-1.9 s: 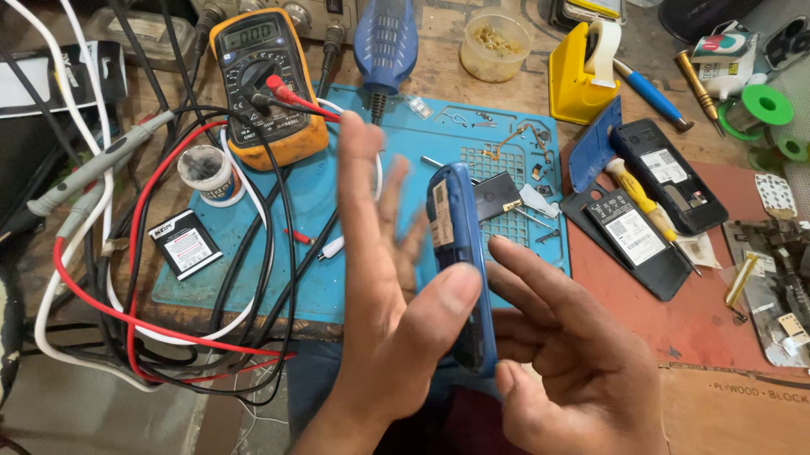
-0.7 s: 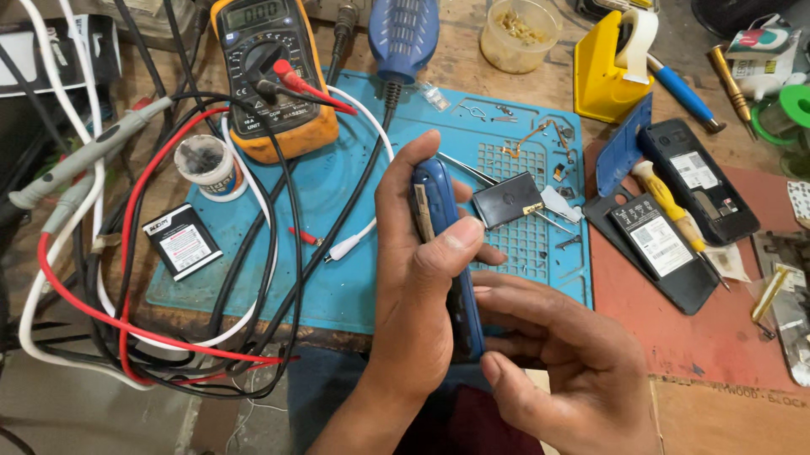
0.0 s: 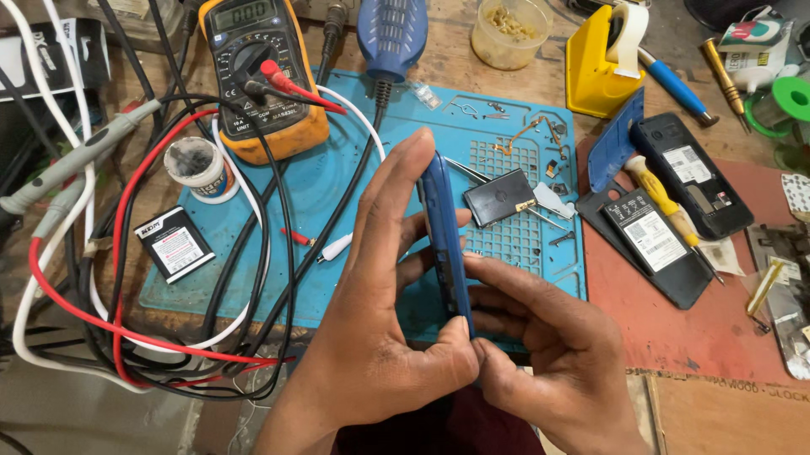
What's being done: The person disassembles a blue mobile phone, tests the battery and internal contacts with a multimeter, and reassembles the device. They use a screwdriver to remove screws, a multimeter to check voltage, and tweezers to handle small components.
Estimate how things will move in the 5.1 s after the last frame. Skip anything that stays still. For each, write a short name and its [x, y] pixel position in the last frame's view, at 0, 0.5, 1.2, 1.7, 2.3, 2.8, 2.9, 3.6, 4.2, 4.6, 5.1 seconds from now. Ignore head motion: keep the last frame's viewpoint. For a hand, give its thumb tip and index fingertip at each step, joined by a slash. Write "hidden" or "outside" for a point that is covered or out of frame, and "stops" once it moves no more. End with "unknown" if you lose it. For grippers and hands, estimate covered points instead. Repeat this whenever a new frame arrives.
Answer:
blue phone body: [442, 250] [435, 249] [416, 266] [425, 241] [407, 232] [397, 228] [398, 229] [425, 205] [477, 178] [470, 171] [416, 206]
blue phone front cover: [452, 248] [444, 247] [435, 253] [456, 231] [478, 212] [564, 145] [549, 145] [552, 159] stops
left hand: [457, 334]/[418, 146] [458, 333]/[414, 155] [390, 173]/[396, 164] [395, 172]/[406, 133] [348, 164]/[381, 130] [324, 159]/[369, 119] [327, 161]/[371, 121] [336, 170]/[345, 133] [386, 174]/[392, 117] [385, 169]/[382, 112] [437, 200]/[363, 98]
right hand: [475, 352]/[474, 261] [465, 359]/[470, 265] [445, 359]/[456, 273] [472, 320]/[474, 250] [502, 266]/[500, 229] [583, 176]/[597, 143] [567, 171]/[584, 137] [517, 284]/[516, 208] [572, 221]/[547, 191] [558, 220]/[542, 192] [509, 271]/[465, 267]

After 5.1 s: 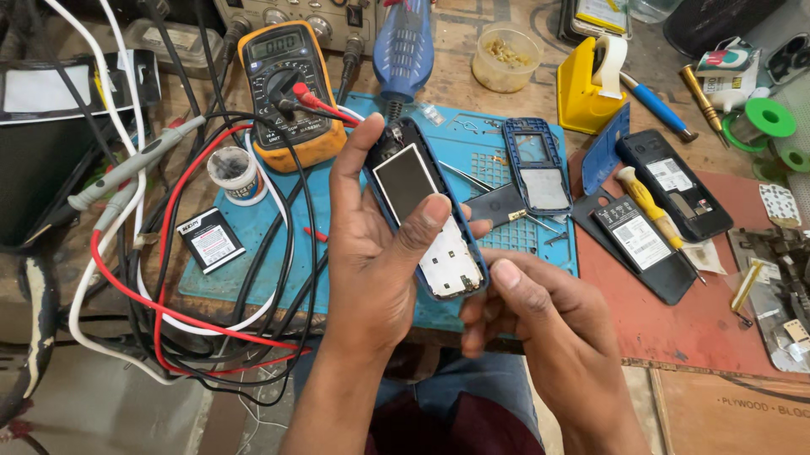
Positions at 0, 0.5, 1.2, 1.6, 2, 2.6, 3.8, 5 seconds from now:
blue phone body: [424, 209] [411, 201] [397, 219] [423, 234] [453, 271] [454, 278] [443, 273] [397, 266]
metal tweezers: [494, 196] [494, 196] [521, 92] [685, 210] [661, 221] [663, 220] [627, 261] [527, 351]
left hand: [442, 200]/[378, 116] [434, 200]/[377, 129] [379, 180]/[392, 126] [357, 183]/[432, 137] [394, 234]/[455, 186] [396, 235]/[464, 187] [376, 228]/[447, 181] [300, 285]/[378, 193]
right hand: [509, 271]/[468, 269] [544, 207]/[551, 178] [528, 106]/[536, 100] [633, 206]/[656, 173] [627, 213]/[689, 194] [604, 212]/[666, 196] [545, 248]/[619, 240] [435, 338]/[517, 319]

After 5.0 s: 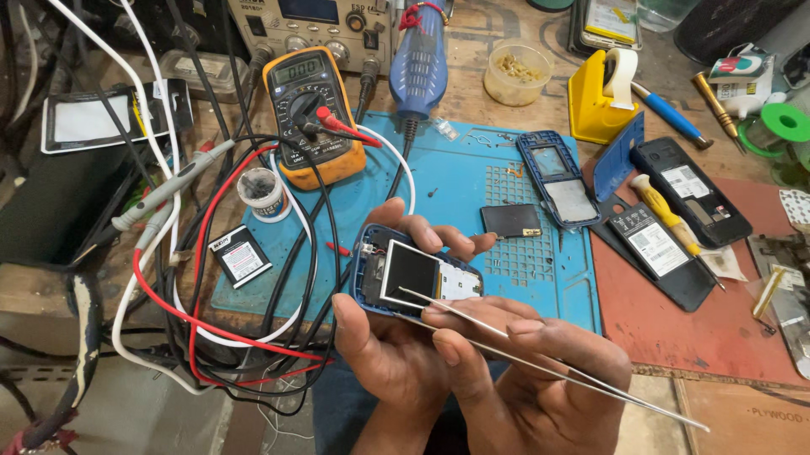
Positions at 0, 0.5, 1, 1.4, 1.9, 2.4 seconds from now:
blue phone body: [416, 278] [418, 285] [423, 271] [438, 251] [439, 268] [449, 272]
metal tweezers: [547, 360] [454, 368] [649, 275] [528, 390] [528, 394] [551, 391]
left hand: [324, 297]/[397, 208] [330, 311]/[377, 229] [321, 242]/[423, 190] [355, 229]/[419, 170] [350, 235]/[443, 177] [362, 235]/[455, 180]
right hand: [455, 348]/[535, 329] [419, 361]/[482, 373] [598, 325]/[588, 333] [477, 310]/[543, 320] [457, 337]/[534, 325] [458, 334]/[537, 326]

